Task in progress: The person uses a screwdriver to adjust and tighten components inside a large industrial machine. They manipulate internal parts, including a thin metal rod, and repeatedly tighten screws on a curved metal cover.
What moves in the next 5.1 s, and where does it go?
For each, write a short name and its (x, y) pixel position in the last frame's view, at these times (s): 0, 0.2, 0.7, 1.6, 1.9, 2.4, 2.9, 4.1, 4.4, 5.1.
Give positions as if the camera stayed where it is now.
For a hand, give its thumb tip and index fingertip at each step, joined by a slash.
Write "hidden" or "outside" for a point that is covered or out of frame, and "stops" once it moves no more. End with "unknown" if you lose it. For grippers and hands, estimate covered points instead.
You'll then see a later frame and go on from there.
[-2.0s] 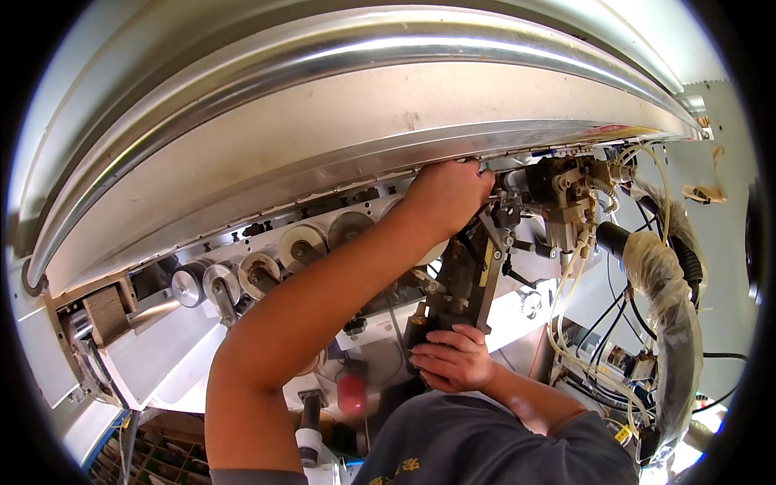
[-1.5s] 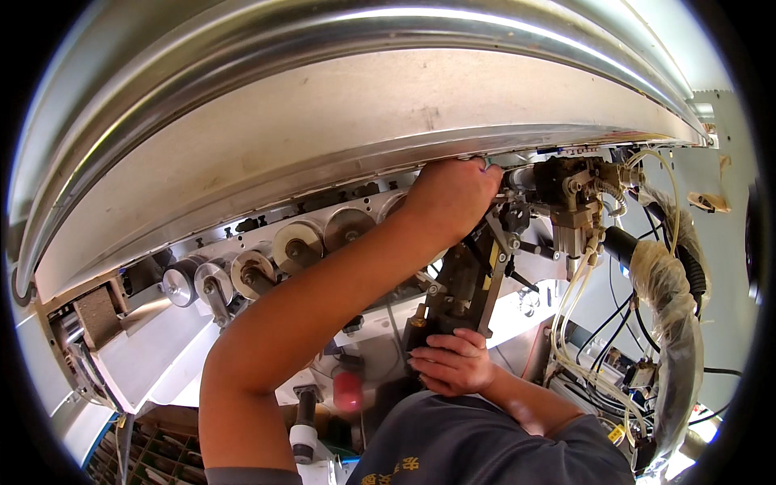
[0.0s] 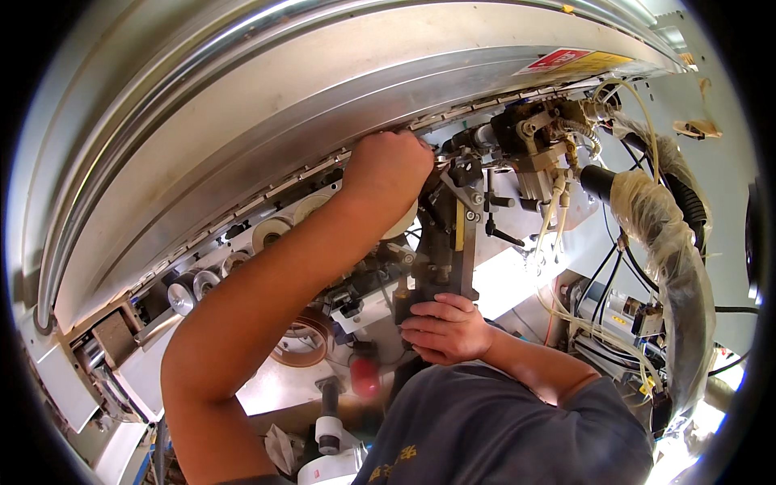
black-handled metal hook tool: (434, 160) (419, 162) (366, 332) (477, 459) (492, 471) (443, 465) (436, 446) (484, 452) (491, 458) (497, 463)
left hand: (396, 175)/(408, 154) (397, 174)/(406, 151) (329, 377)/(321, 354) (464, 481)/(474, 468) outside outside/(450, 464) (429, 472)/(440, 451) (470, 471)/(475, 461) (477, 475)/(480, 467) (483, 483)/(496, 465)
right hand: (421, 342)/(408, 335) (420, 342)/(409, 334) (446, 345)/(442, 313) (558, 457)/(549, 458) (558, 466)/(556, 459) (530, 385)/(514, 395) (474, 231)/(471, 234) (560, 456)/(548, 461) (569, 459)/(558, 464) (568, 461)/(559, 466)

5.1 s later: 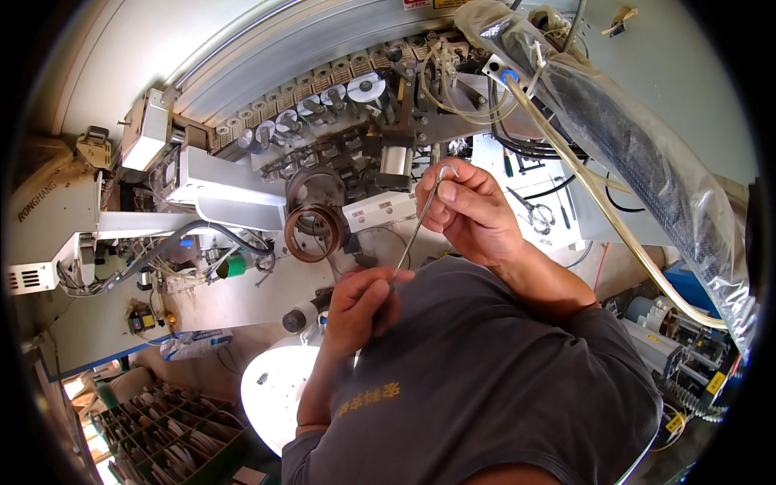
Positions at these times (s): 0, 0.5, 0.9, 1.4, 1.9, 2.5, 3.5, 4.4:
left hand: (382, 280)/(407, 275) (389, 279)/(403, 265) (387, 277)/(406, 274) (390, 277)/(410, 275) (387, 277)/(399, 266) (398, 287)/(408, 273) (387, 282)/(414, 275) (378, 281)/(417, 287)
right hand: (445, 181)/(431, 182) (445, 181)/(440, 180) (435, 187)/(435, 179) (437, 176)/(434, 173) (430, 177)/(434, 174) (430, 178)/(432, 174) (428, 184)/(422, 177) (435, 177)/(432, 171)

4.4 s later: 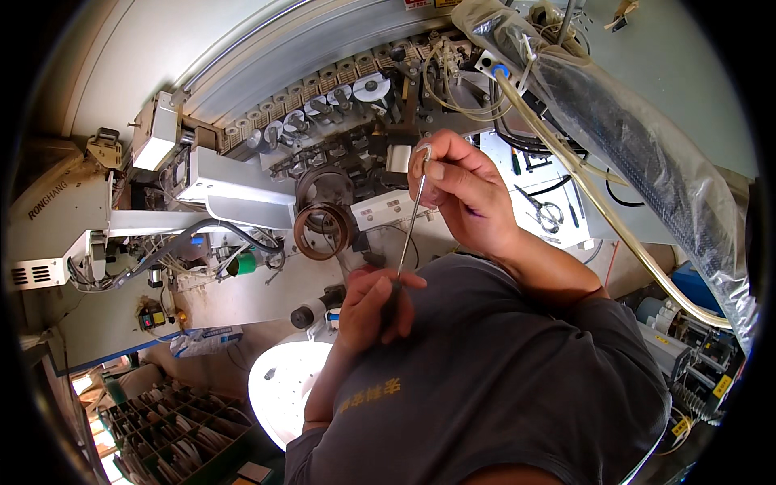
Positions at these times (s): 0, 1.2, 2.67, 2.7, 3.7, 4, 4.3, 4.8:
black-handled metal hook tool: (406, 247) (396, 243) (398, 248) (397, 248) (397, 235) stops
left hand: (379, 276)/(419, 282) (369, 280)/(395, 285) (365, 277)/(398, 290) (365, 278)/(398, 290) (384, 273)/(386, 265) stops
right hand: (432, 173)/(429, 167) (416, 176)/(397, 186) (439, 170)/(413, 170) (438, 170)/(413, 171) (422, 174)/(407, 163) (425, 172)/(411, 163) (427, 166)/(415, 163) (430, 160)/(417, 160)

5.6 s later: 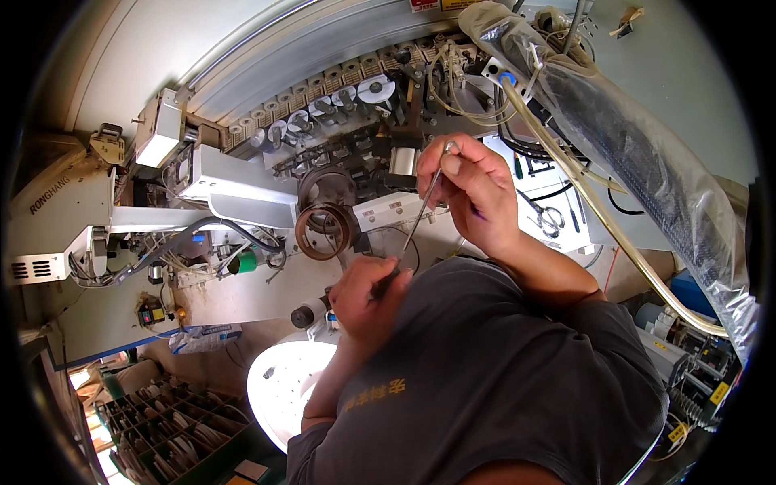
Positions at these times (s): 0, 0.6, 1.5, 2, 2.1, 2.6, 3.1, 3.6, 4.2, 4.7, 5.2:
black-handled metal hook tool: (409, 239) (399, 231) (342, 262) (317, 261) (317, 262) (285, 197) (346, 72) (405, 59) hidden hidden (345, 84)
left hand: (404, 273)/(391, 265) (393, 269)/(381, 260) (322, 266)/(343, 267) (309, 283)/(321, 271) (313, 289)/(320, 273) (281, 225)/(273, 210) (333, 85)/(336, 78) (400, 68)/(397, 70) (412, 74)/(414, 72) (401, 64)/(399, 65) (349, 82)/(354, 87)
right hand: (446, 159)/(424, 168) (437, 158)/(426, 147) (431, 180)/(432, 188) (482, 164)/(482, 169) (479, 165)/(479, 163) (484, 163)/(481, 178) (406, 159)/(393, 147) (394, 157)/(386, 143) (394, 159)/(385, 144) (396, 157)/(386, 143) (399, 149)/(388, 138)

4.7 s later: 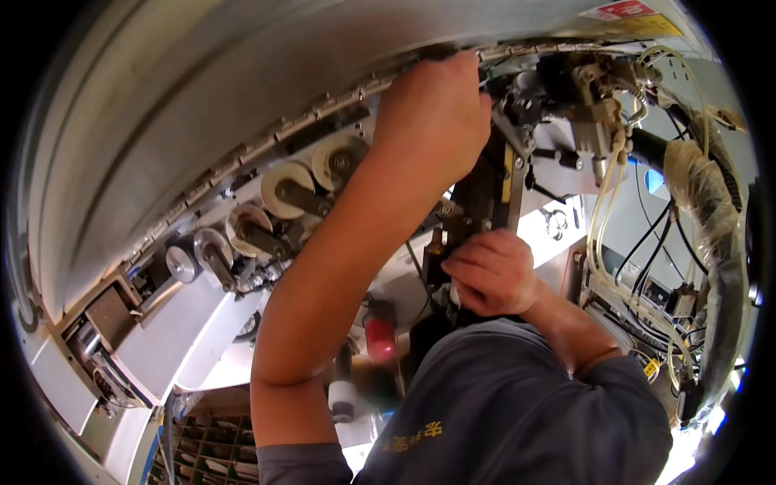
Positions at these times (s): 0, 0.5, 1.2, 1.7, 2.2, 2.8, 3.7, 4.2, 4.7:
black-handled metal hook tool: hidden (399, 151) (456, 226) (391, 162) (417, 96) hidden hidden hidden hidden
left hand: (475, 90)/(457, 81) (427, 221)/(416, 204) (420, 322)/(425, 290) (371, 258)/(345, 234) (408, 124)/(383, 131) (479, 90)/(469, 78) (487, 89)/(480, 91) (470, 94)/(483, 76) (469, 100)/(470, 89)
right hand: (459, 275)/(450, 264) (461, 259)/(451, 254) (460, 258)/(447, 251) (457, 251)/(444, 244) (458, 259)/(447, 251) (464, 267)/(446, 256) (468, 275)/(450, 262) stops

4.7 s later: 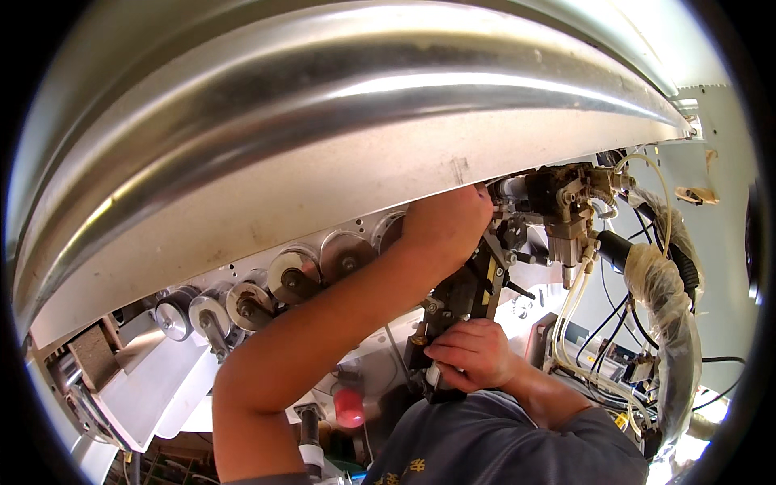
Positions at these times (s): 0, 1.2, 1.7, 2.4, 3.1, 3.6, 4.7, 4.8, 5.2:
black-handled metal hook tool: hidden hidden hidden (415, 280) (467, 332) (467, 332) hidden hidden hidden
yellow-and-black-handled screwdriver: hidden hidden hidden hidden (436, 318) (449, 346) (462, 180) (463, 181) (485, 186)
left hand: (465, 208)/(466, 196) (474, 205)/(473, 199) (472, 206)/(469, 198) (392, 357)/(389, 330) (447, 359)/(442, 349) (454, 390)/(452, 381) (538, 227)/(480, 180) (530, 212)/(478, 181) (546, 192)/(485, 209)
right hand: (445, 359)/(432, 350) (443, 358)/(430, 349) (443, 360)/(433, 348) (445, 355)/(437, 350) (520, 375)/(519, 371) (500, 344)/(499, 343) (428, 367)/(419, 363) (426, 365)/(416, 359) (436, 354)/(428, 344)

